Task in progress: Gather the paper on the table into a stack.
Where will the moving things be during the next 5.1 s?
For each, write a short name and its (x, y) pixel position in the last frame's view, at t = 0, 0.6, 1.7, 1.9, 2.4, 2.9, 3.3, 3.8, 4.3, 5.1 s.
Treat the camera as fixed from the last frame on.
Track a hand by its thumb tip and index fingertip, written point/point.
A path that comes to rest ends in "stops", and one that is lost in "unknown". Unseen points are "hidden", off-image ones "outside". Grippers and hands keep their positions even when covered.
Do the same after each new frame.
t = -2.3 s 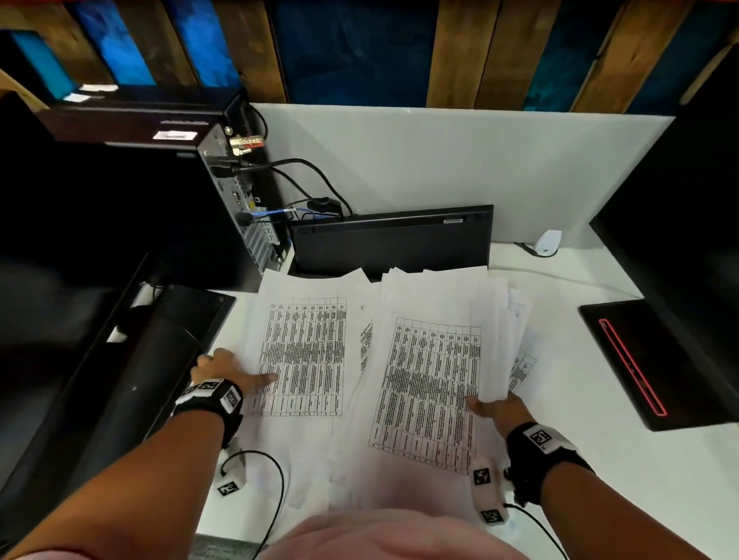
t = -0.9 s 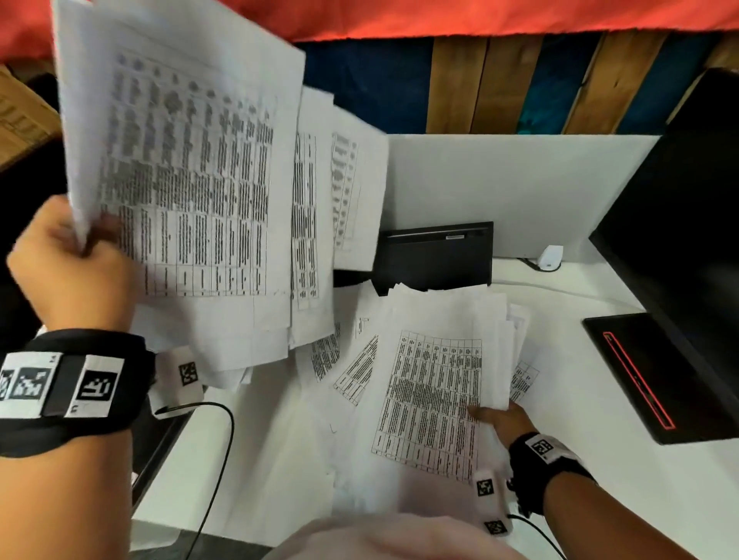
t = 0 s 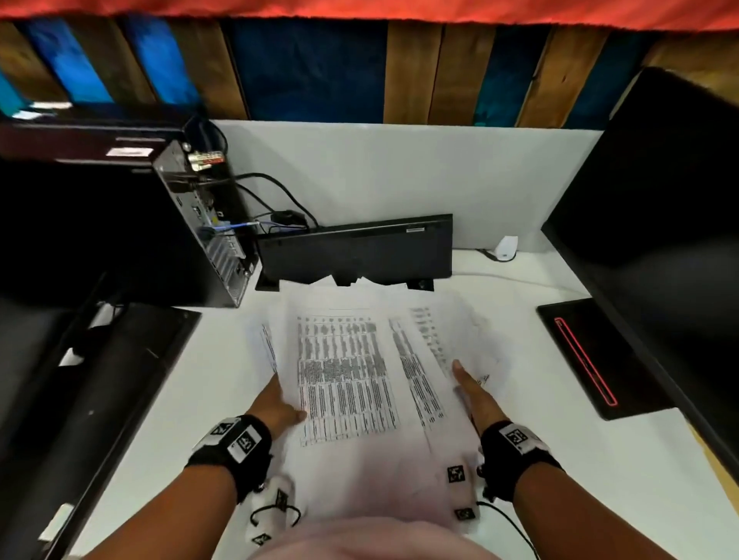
stack of printed white paper sheets: (367, 393) (342, 375) (395, 381) (389, 378) (436, 364) (410, 380) (396, 380) (389, 381) (405, 373) (351, 377)
left hand: (303, 419)/(286, 378) (244, 371)/(248, 357) (360, 389)/(339, 360) (346, 378)/(328, 357) (313, 375)/(293, 350) (344, 374)/(313, 355) (343, 360)/(330, 376) (335, 370)/(328, 364) (364, 406)/(352, 347) (317, 390)/(309, 386)
right hand: (455, 358)/(448, 373) (458, 377)/(454, 389) (445, 365)/(449, 350) (432, 375)/(454, 365) (463, 391)/(476, 380) (453, 393)/(475, 390) (443, 382)/(454, 374) (437, 382)/(449, 375) (431, 396)/(444, 386) (435, 386)/(447, 374)

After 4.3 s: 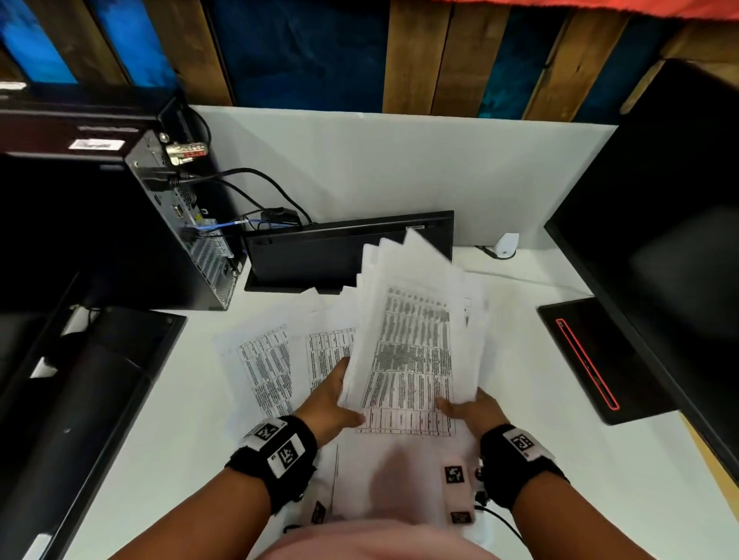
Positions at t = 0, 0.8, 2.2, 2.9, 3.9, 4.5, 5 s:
stack of printed white paper sheets: (406, 381) (350, 385) (350, 385) (374, 374) (378, 389) stops
left hand: (366, 420)/(351, 355) (314, 401)/(305, 394) (307, 393)/(281, 386) (275, 346)/(269, 348) (301, 374)/(304, 368) (325, 386)/(325, 374) (307, 378)/(324, 364)
right hand: (434, 404)/(446, 391) (437, 393)/(449, 380) (440, 379)/(447, 373) (429, 389)/(439, 386) (420, 378)/(427, 370) (459, 330)/(452, 351) (449, 366)/(436, 354)

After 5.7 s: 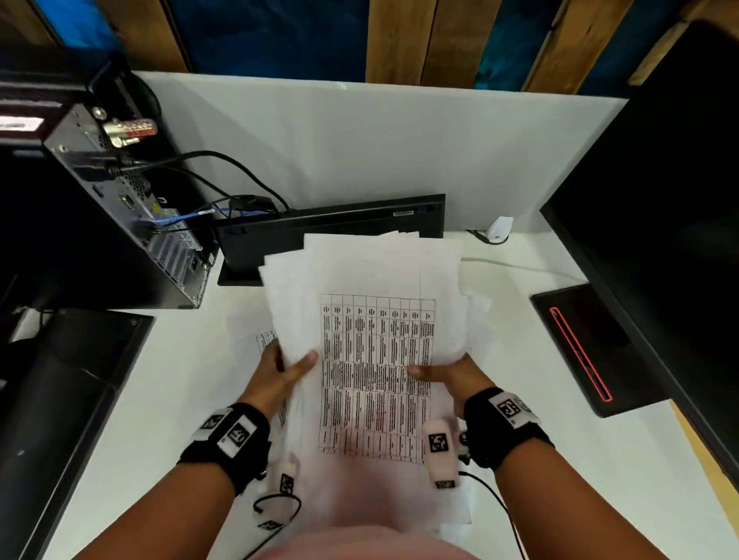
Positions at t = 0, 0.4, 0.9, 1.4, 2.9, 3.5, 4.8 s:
stack of printed white paper sheets: (372, 375) (304, 375) (195, 404) (237, 413) (290, 406) (269, 418) (233, 390)
left hand: (316, 348)/(301, 337) (264, 384)/(253, 363) (155, 420)/(138, 422) (205, 409)/(168, 419) (153, 413)/(178, 416) (222, 435)/(181, 418) (192, 424)/(191, 433)
right hand: (399, 369)/(412, 346) (426, 318)/(416, 333) (419, 392)/(453, 348) (380, 403)/(448, 371) (380, 378)/(388, 360) (372, 376)/(397, 356) (431, 401)/(452, 397)

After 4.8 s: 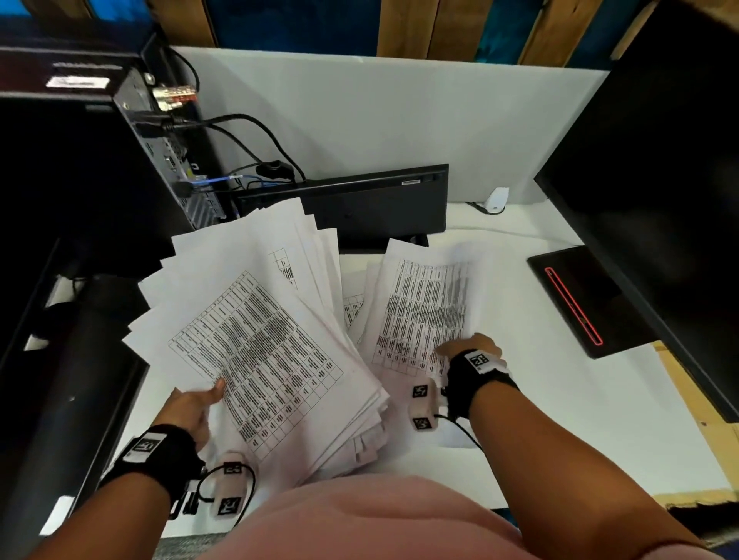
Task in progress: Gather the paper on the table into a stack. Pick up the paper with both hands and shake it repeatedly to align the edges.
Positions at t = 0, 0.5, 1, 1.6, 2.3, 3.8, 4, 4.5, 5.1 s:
stack of printed white paper sheets: (260, 346) (279, 361) (287, 364) (285, 365) (338, 350) (401, 180) (399, 222) (400, 238) (394, 240)
left hand: (225, 375)/(223, 386) (245, 373)/(213, 367) (246, 357)/(198, 368) (246, 382)/(218, 361) (275, 347)/(255, 349) (349, 232)/(322, 216) (356, 237)/(324, 208) (373, 268)/(343, 221) (369, 274)/(342, 239)
right hand: (442, 349)/(460, 347) (491, 230)/(505, 227) (341, 343)/(348, 307) (386, 357)/(414, 336) (385, 326)/(406, 317) (447, 249)/(491, 259) (437, 267)/(460, 260) (432, 275)/(448, 248) (429, 285)/(450, 251)

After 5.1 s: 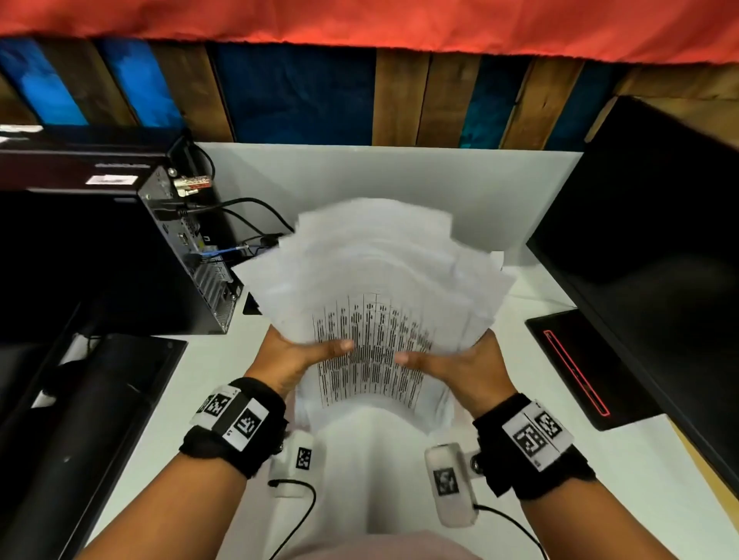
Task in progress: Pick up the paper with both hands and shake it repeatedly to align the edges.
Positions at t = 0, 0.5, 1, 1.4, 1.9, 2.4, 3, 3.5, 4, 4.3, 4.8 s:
stack of printed white paper sheets: (374, 312) (376, 315) (388, 289) (374, 328) (377, 328) (370, 333) (373, 330) (369, 328) (364, 330) stops
left hand: (351, 345)/(329, 309) (358, 343)/(328, 305) (342, 316)/(325, 301) (343, 337)/(311, 308) (342, 354)/(321, 336) (332, 345)/(317, 309) (335, 358)/(316, 346) (335, 346)/(316, 323) (341, 351)/(322, 312) (339, 351)/(322, 307) (337, 334)/(314, 292)
right hand: (406, 357)/(426, 324) (409, 356)/(425, 324) (419, 332)/(430, 316) (417, 350)/(428, 338) (416, 354)/(452, 381) (404, 342)/(443, 358) (403, 358)/(447, 363) (408, 339)/(446, 291) (417, 308)/(439, 261) (422, 306)/(416, 272) (414, 308)/(428, 267)

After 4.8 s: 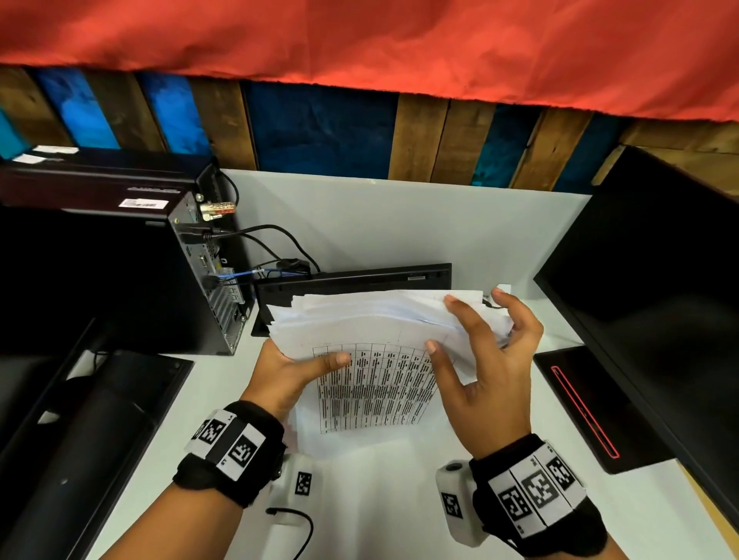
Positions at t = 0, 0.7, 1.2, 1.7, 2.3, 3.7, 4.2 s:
stack of printed white paper sheets: (379, 360) (381, 368) (384, 372) (391, 376) (393, 353) (390, 359) (386, 364)
left hand: (356, 365)/(334, 321) (339, 325)/(328, 295) (320, 304)/(329, 302) (370, 369)/(349, 341) (350, 297)/(319, 286) (327, 299)/(308, 288) (318, 301)/(308, 291)
right hand: (434, 344)/(449, 304) (437, 354)/(483, 299) (425, 389)/(434, 364) (417, 390)/(442, 360) (437, 347)/(471, 300) (429, 358)/(467, 322) (429, 359)/(483, 313)

